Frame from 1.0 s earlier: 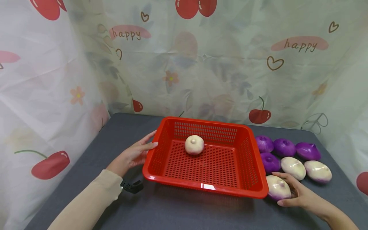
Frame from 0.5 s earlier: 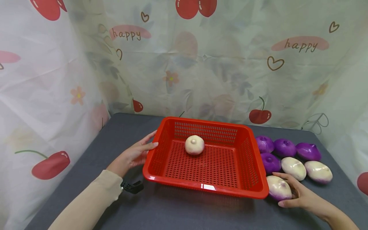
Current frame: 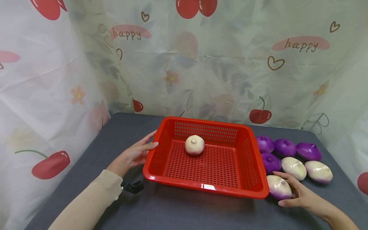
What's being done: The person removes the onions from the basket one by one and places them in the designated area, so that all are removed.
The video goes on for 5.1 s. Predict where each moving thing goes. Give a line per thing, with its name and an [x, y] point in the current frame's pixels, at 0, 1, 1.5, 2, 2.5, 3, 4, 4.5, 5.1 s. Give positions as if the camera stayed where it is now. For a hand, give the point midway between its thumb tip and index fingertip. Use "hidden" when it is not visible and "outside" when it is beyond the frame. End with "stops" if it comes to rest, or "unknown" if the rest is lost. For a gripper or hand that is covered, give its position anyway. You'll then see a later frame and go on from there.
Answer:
white onion with purple base: [195, 145] [195, 145] [195, 145] [195, 145] [195, 145] [195, 145] [193, 144] [206, 126] [273, 133]
right hand: [272, 182] [273, 182] [276, 180] [275, 145] [219, 124] [196, 137] [191, 142] [204, 126] [268, 132]

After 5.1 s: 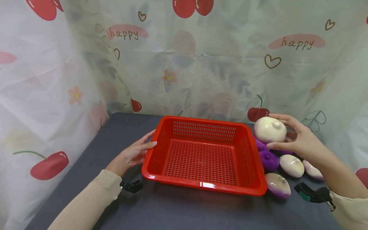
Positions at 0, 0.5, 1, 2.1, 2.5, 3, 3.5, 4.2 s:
white onion with purple base: [270, 130] [302, 163] [304, 184] [305, 189] stops
right hand: [265, 130] [296, 158] [298, 176] [298, 182] stops

